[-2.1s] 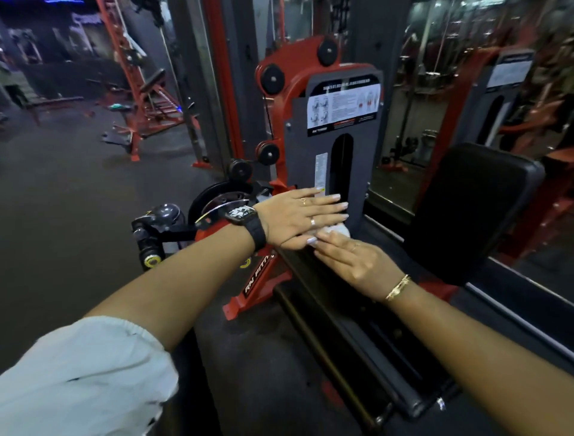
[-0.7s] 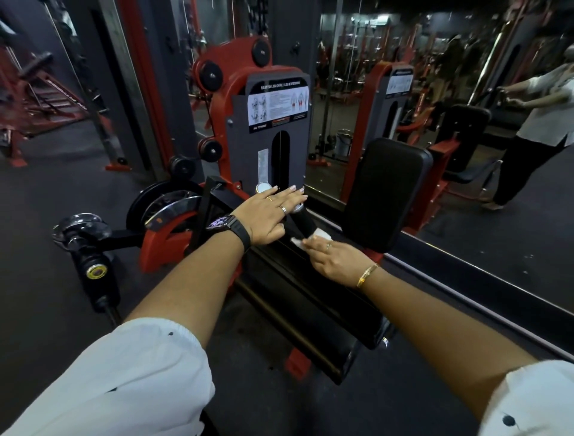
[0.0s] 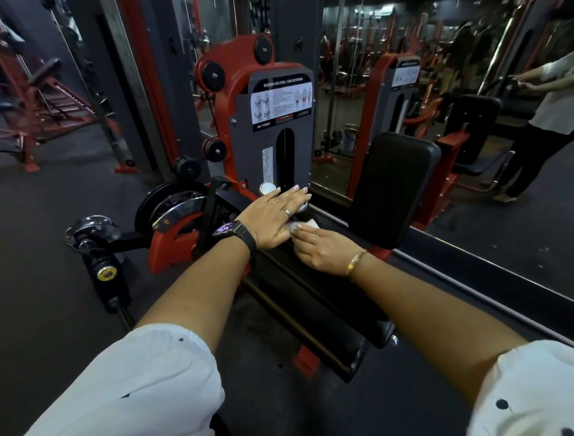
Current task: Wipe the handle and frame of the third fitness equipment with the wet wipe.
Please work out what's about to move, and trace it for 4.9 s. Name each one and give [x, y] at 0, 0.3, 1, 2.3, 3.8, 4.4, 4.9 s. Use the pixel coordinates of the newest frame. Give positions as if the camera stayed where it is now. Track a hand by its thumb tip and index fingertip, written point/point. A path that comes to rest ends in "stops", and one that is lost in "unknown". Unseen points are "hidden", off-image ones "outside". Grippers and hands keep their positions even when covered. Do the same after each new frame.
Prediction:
white wet wipe: [306, 226] [308, 238] [295, 206] hidden [274, 185] [266, 212] [260, 204]
left hand: [286, 226]/[306, 193] [283, 229]/[307, 193] [277, 220]/[299, 195] [283, 230]/[301, 195] [262, 206]/[264, 178] [247, 191]/[268, 173] [262, 190]/[280, 192]
right hand: [304, 243]/[302, 243] [314, 260]/[316, 259] [304, 206]/[300, 191] [299, 249]/[296, 244] [263, 215]/[264, 192] [254, 221]/[255, 209] [250, 216]/[256, 212]

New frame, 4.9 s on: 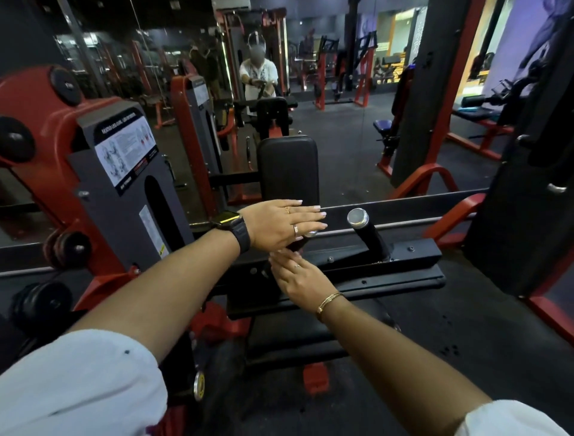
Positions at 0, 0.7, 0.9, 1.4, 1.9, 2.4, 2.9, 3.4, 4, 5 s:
white wet wipe: [296, 251] [283, 244] [279, 242] [262, 251] [272, 239] [310, 257] [283, 236] [284, 233] [284, 230] [263, 257]
left hand: [302, 233]/[323, 221] [296, 241]/[307, 213] [268, 271]/[271, 242] [267, 284]/[264, 263] [266, 281]/[263, 264] [278, 283]/[268, 252] [280, 283]/[270, 245] [277, 283]/[268, 241] [270, 289]/[264, 250] [268, 289]/[258, 262]
right hand: [280, 275]/[275, 268] [274, 281]/[271, 273] [287, 263]/[276, 252] [260, 271]/[256, 261] [274, 268]/[266, 255] [313, 259]/[315, 243] [295, 235]/[288, 230] [289, 235]/[284, 229] [280, 266]/[275, 246] [284, 273]/[275, 264]

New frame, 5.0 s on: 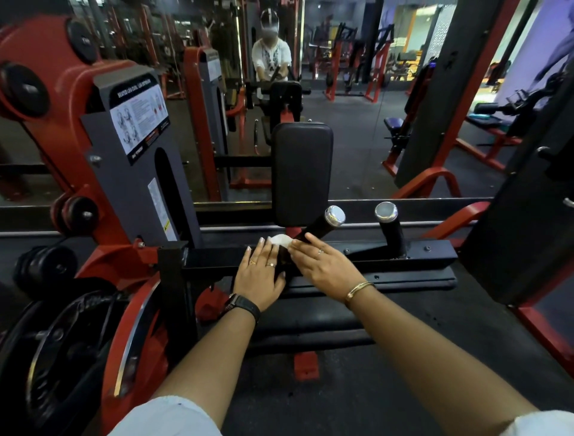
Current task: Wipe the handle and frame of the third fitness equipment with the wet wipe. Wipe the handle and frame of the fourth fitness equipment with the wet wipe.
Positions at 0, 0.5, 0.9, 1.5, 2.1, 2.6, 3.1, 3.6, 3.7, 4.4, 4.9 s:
white wet wipe: [283, 241] [324, 205] [357, 199] [571, 255] hidden hidden hidden hidden hidden hidden hidden
left hand: [281, 274]/[273, 246] [324, 228]/[316, 201] [351, 200]/[330, 172] [561, 232]/[557, 227] unknown
right hand: [303, 259]/[294, 249] [340, 227]/[328, 207] [366, 200]/[356, 198] outside unknown

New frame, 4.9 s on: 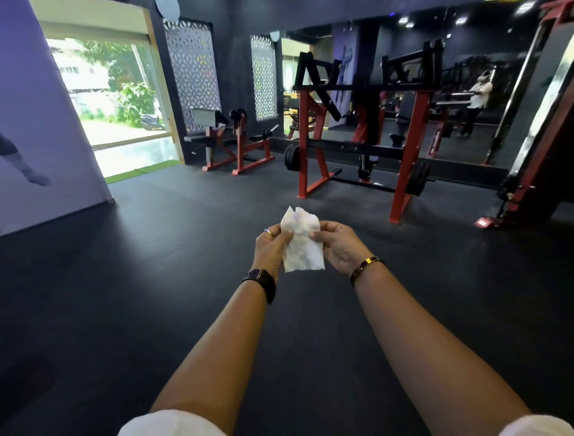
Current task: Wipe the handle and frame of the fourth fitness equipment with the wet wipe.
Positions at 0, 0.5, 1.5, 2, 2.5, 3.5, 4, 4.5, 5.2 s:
white wet wipe: [302, 240] [298, 172] [272, 132] [265, 124] [257, 117] [253, 108] [264, 105] [277, 102] [303, 101]
left hand: [293, 234]/[297, 231] [289, 166]/[289, 162] [270, 128]/[266, 125] [265, 121]/[262, 121] [256, 115]/[256, 116] [251, 105]/[252, 107] [263, 103]/[263, 105] [277, 99]/[276, 101] [302, 99]/[302, 100]
right hand: [309, 236]/[308, 228] [303, 164]/[301, 160] [278, 128]/[275, 124] [266, 124]/[268, 121] [258, 115]/[259, 114] [254, 106]/[254, 106] [265, 104]/[265, 103] [279, 101]/[279, 101] [304, 100]/[305, 100]

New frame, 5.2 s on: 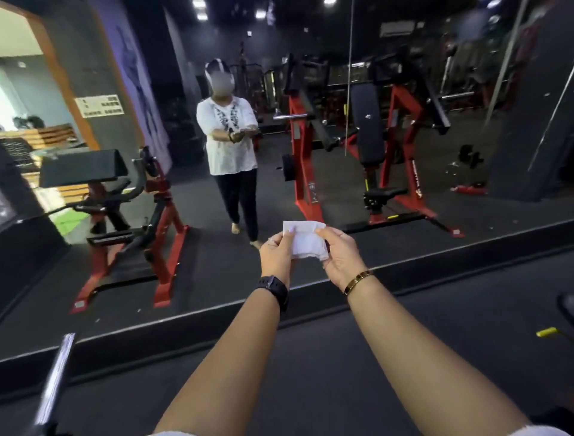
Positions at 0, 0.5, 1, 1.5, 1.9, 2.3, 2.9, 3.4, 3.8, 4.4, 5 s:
white wet wipe: [305, 240] [353, 178] [386, 159] [443, 151] [506, 149] [572, 142] outside outside outside outside outside
left hand: [295, 228]/[298, 235] [348, 167]/[349, 172] [383, 153]/[384, 155] [442, 145]/[444, 147] [507, 142]/[508, 145] [572, 136]/[573, 138] outside outside outside outside outside
right hand: [315, 232]/[312, 229] [364, 175]/[361, 171] [396, 159]/[393, 155] [454, 151]/[453, 149] [517, 148]/[516, 146] outside outside outside outside outside outside

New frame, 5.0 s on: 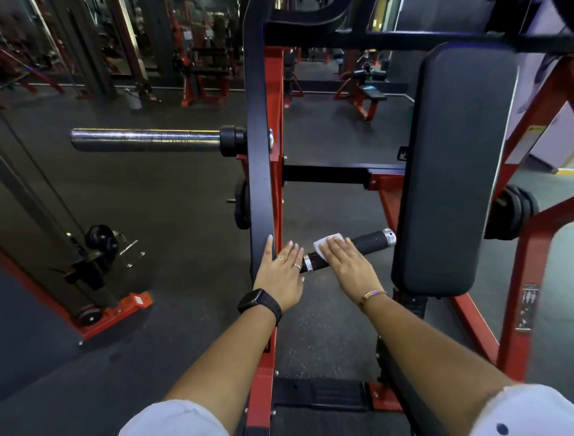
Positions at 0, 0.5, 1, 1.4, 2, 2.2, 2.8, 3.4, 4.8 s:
white wet wipe: [326, 244] [333, 240] [350, 233] [352, 235] [361, 234] [378, 222] [386, 225] [383, 223] [337, 264]
left hand: [302, 272]/[299, 244] [299, 274]/[298, 244] [325, 267]/[316, 237] [334, 268]/[331, 241] [342, 271]/[337, 247] [341, 267]/[336, 241] [344, 272]/[337, 242] [346, 271]/[337, 242] [303, 275]/[305, 240]
right hand: [343, 262]/[329, 244] [342, 259]/[331, 241] [355, 258]/[345, 234] [369, 252]/[360, 231] [372, 262]/[355, 240] [394, 251]/[384, 222] [395, 258]/[393, 225] [389, 248]/[381, 223] [338, 267]/[332, 261]

